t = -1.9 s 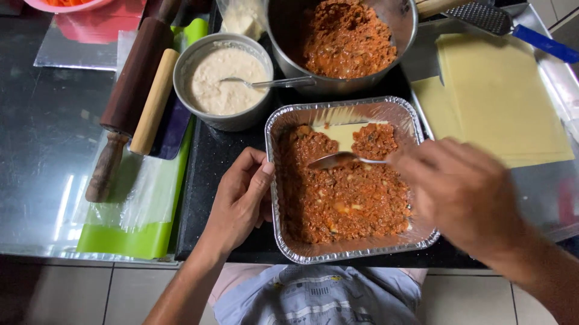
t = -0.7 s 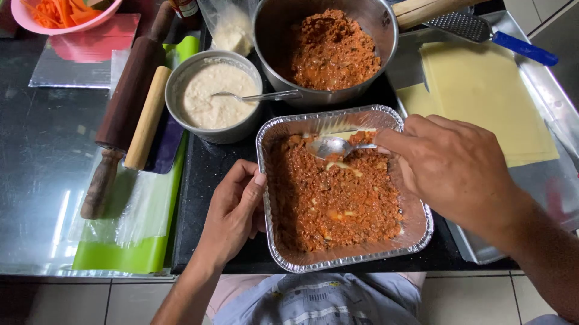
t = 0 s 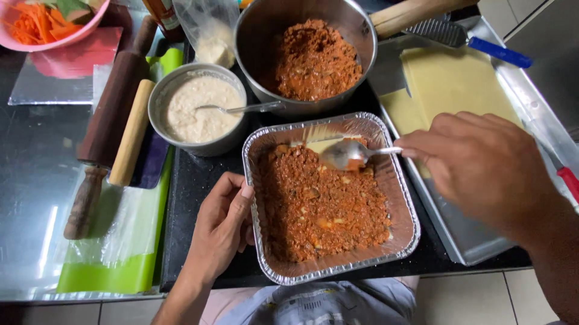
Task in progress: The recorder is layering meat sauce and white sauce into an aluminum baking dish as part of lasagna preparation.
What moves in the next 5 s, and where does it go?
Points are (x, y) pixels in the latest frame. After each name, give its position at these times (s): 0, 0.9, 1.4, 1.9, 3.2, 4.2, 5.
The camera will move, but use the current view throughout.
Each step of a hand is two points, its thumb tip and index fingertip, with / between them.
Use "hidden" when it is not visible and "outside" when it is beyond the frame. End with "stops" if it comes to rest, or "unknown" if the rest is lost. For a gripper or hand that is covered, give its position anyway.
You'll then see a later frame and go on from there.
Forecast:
square aluminum foil baking dish: (329, 198) (326, 192) (327, 192) (329, 194) (329, 214) stops
long metal serving spoon: (385, 151) (366, 53) (360, 23) (351, 59) (374, 169) (369, 172) (380, 168)
left hand: (247, 188)/(254, 195) (247, 186)/(254, 194) (247, 185)/(253, 194) (248, 187)/(256, 191) (256, 222)/(248, 193) (238, 195)/(243, 177) (240, 194)/(244, 177)
right hand: (430, 156)/(409, 148) (401, 31)/(379, 38) (398, 9)/(375, 5) (377, 51)/(362, 47) (415, 177)/(401, 163) (413, 183)/(382, 161) (393, 186)/(400, 174)

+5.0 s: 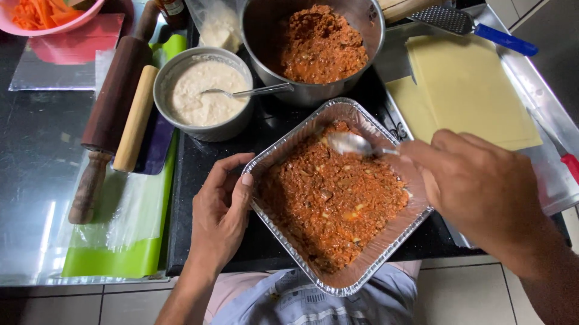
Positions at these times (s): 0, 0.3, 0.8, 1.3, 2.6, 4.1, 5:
long metal serving spoon: (387, 151) (390, 145) (378, 168) (375, 161) (370, 168) (386, 184) (388, 181)
right hand: (400, 169)/(407, 157) (419, 157)/(407, 147) (410, 182)/(396, 165) (405, 177)/(397, 160) (403, 170)/(389, 161) (424, 184)/(415, 175) (428, 187)/(411, 173)

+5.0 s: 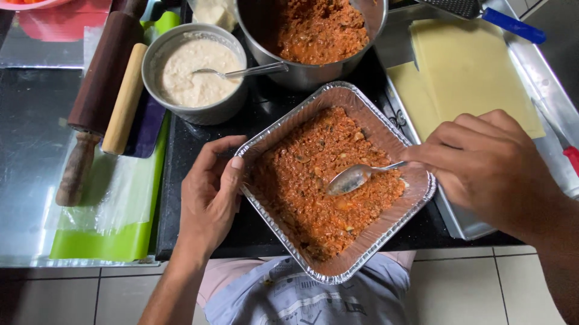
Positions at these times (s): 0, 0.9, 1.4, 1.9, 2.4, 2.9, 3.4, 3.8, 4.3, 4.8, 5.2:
square aluminum foil baking dish: (336, 181) (325, 172) (324, 174) (322, 175) (322, 174) (321, 174) (324, 175) (323, 174) (320, 173) (325, 173) (320, 177)
long metal serving spoon: (390, 168) (394, 114) (392, 173) (384, 147) (386, 139) (405, 185) (379, 180) (367, 193) (380, 51) (370, 4) (370, 4)
small metal spoon: (239, 73) (239, 73) (239, 73) (239, 73) (239, 73) (239, 73) (239, 73) (239, 73) (239, 73) (239, 73) (232, 56)
left hand: (240, 160)/(242, 143) (241, 162)/(232, 126) (237, 174)/(226, 137) (237, 175)/(224, 137) (236, 175)/(224, 136) (238, 175)/(226, 137) (237, 176)/(226, 138) (235, 176)/(226, 138) (230, 172)/(222, 135) (256, 174)/(231, 122) (249, 177)/(233, 128)
right hand: (431, 175)/(415, 159) (448, 115)/(425, 101) (454, 210)/(415, 171) (432, 177)/(404, 148) (422, 170)/(404, 141) (462, 243)/(435, 173) (441, 204)/(388, 169) (434, 204)/(379, 178) (479, 91)/(440, 70) (256, 78)/(262, 52) (251, 40)/(248, 35)

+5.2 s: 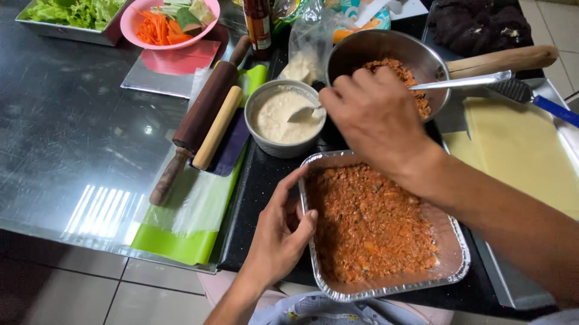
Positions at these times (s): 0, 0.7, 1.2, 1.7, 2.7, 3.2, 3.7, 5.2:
square aluminum foil baking dish: (380, 224) (364, 226) (362, 226) (360, 223) (351, 219) (353, 218) (354, 219) (359, 222)
small metal spoon: (318, 112) (296, 99) (314, 136) (313, 134) (351, 234) (350, 202) (369, 221) (318, 119)
left hand: (314, 213)/(305, 169) (289, 215)/(283, 179) (288, 213)/(284, 178) (286, 211)/(281, 176) (278, 209)/(274, 174) (278, 208)/(274, 174) (278, 208)/(274, 174) (283, 211)/(277, 175)
right hand: (337, 102)/(337, 99) (325, 96)/(308, 94) (334, 136)/(327, 130) (327, 133)/(325, 130) (373, 240)/(363, 226) (366, 207)/(365, 197) (387, 226)/(380, 213) (333, 118)/(333, 116)

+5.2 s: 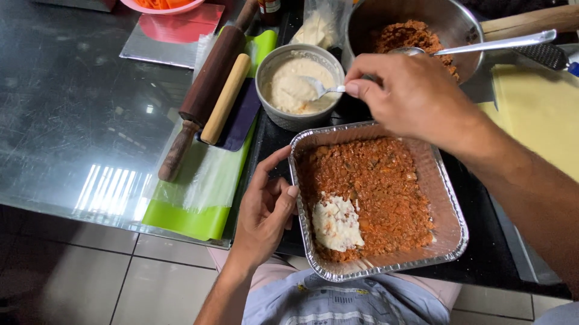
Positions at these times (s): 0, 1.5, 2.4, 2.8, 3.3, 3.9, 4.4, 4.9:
small metal spoon: (332, 89) (361, 165) (361, 184) (370, 211) (378, 213) (341, 83) (324, 103) (334, 87)
left hand: (295, 187)/(288, 150) (294, 187)/(285, 148) (292, 188)/(284, 148) (291, 188)/(282, 149) (291, 187)/(282, 150) (289, 169)/(280, 135) (294, 170)/(285, 135) (296, 170)/(286, 135)
right hand: (349, 87)/(349, 86) (381, 175)/(373, 157) (383, 187)/(375, 187) (387, 215)/(380, 203) (395, 215)/(386, 202) (360, 82)/(356, 80) (337, 102)/(332, 97) (357, 91)/(349, 84)

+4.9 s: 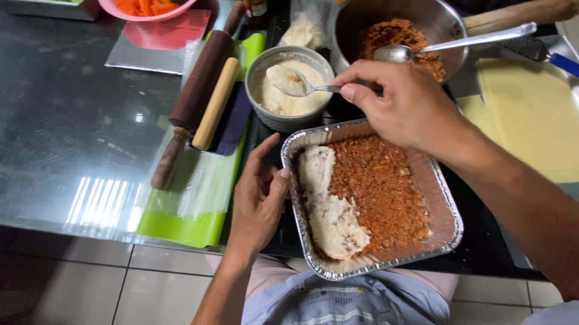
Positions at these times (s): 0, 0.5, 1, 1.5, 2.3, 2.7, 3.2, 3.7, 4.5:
square aluminum foil baking dish: (369, 197) (362, 196) (360, 194) (360, 195) (365, 198) (346, 204) (372, 205) (364, 196) (360, 193)
small metal spoon: (322, 88) (398, 133) (403, 160) (413, 165) (410, 197) (379, 188) (372, 171) (350, 85) (305, 104)
left hand: (288, 173)/(276, 137) (285, 171)/(275, 138) (285, 171)/(277, 138) (284, 172)/(276, 138) (302, 142)/(297, 133) (262, 193)/(261, 202) (289, 214)/(285, 213) (287, 149)/(290, 139) (278, 151)/(286, 136)
right hand: (345, 92)/(337, 85) (436, 138)/(427, 130) (424, 181)/(412, 151) (423, 186)/(421, 158) (432, 215)/(430, 192) (405, 207)/(391, 180) (395, 177)/(382, 164) (371, 94)/(361, 77) (322, 104)/(313, 99)

